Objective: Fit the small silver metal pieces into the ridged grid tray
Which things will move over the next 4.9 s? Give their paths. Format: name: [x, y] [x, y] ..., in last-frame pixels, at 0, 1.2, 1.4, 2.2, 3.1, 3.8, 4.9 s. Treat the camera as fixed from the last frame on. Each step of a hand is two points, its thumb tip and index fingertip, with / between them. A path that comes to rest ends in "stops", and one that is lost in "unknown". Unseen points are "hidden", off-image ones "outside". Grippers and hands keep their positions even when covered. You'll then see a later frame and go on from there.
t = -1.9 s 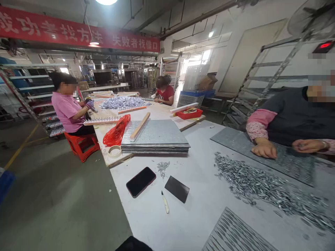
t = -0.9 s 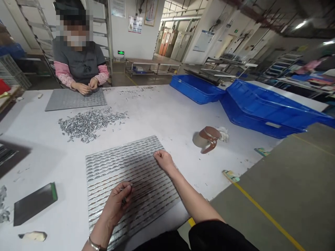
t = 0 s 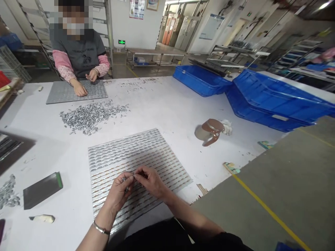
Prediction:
left hand: [133, 177]/[133, 179] [129, 172]/[136, 174] [128, 173]/[134, 172] [132, 173]/[136, 177] [131, 173]/[134, 176] [131, 173]/[135, 175] [128, 171]/[132, 174]
right hand: [136, 175]/[135, 176] [150, 156]/[149, 158] [132, 184]/[126, 182] [163, 146]/[162, 145] [163, 145]/[164, 141] [163, 143]/[163, 142] [130, 185]/[128, 186]

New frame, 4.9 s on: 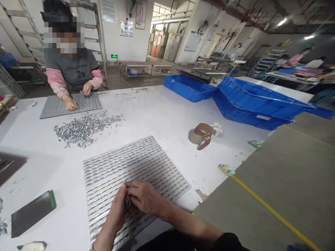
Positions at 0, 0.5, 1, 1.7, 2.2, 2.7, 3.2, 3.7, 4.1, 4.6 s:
handful of small silver metal pieces: [128, 202] [126, 201] [128, 202] [127, 201] [127, 202] [127, 201] [127, 201] [127, 203] [129, 208] [95, 231]
left hand: [125, 183]/[130, 185] [126, 184]/[131, 191] [131, 187]/[134, 192] [131, 187]/[134, 191] [130, 186]/[133, 190] [131, 187]/[133, 190] [130, 187]/[132, 191] [131, 188]/[133, 192] [124, 186]/[134, 192] [93, 206]/[102, 215]
right hand: [128, 199]/[126, 199] [130, 194]/[129, 197] [144, 174]/[143, 176] [163, 150]/[162, 149] [161, 150]/[160, 151] [159, 151]/[158, 153] [164, 148]/[164, 150] [162, 149]/[163, 153] [137, 186]/[134, 187] [98, 214]/[103, 218]

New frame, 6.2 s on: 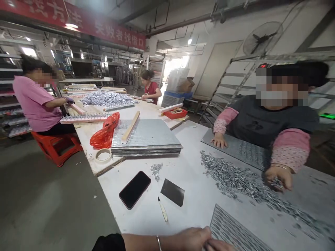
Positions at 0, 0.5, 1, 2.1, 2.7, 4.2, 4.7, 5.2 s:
handful of small silver metal pieces: hidden hidden hidden [202, 230] hidden [212, 246] [218, 248] [225, 250]

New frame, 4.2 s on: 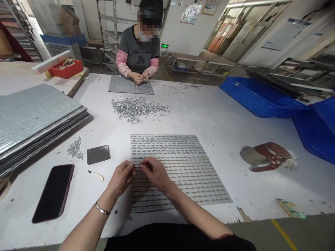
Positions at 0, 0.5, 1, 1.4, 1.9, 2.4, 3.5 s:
handful of small silver metal pieces: [129, 177] [132, 174] [135, 170] [138, 168] [135, 166] [139, 172] [142, 175]
right hand: [142, 165]/[141, 165] [135, 166]/[139, 161] [170, 164]/[165, 159] [158, 157]/[156, 159] [151, 156]/[150, 158] [152, 161]/[150, 160] [158, 157]/[157, 154]

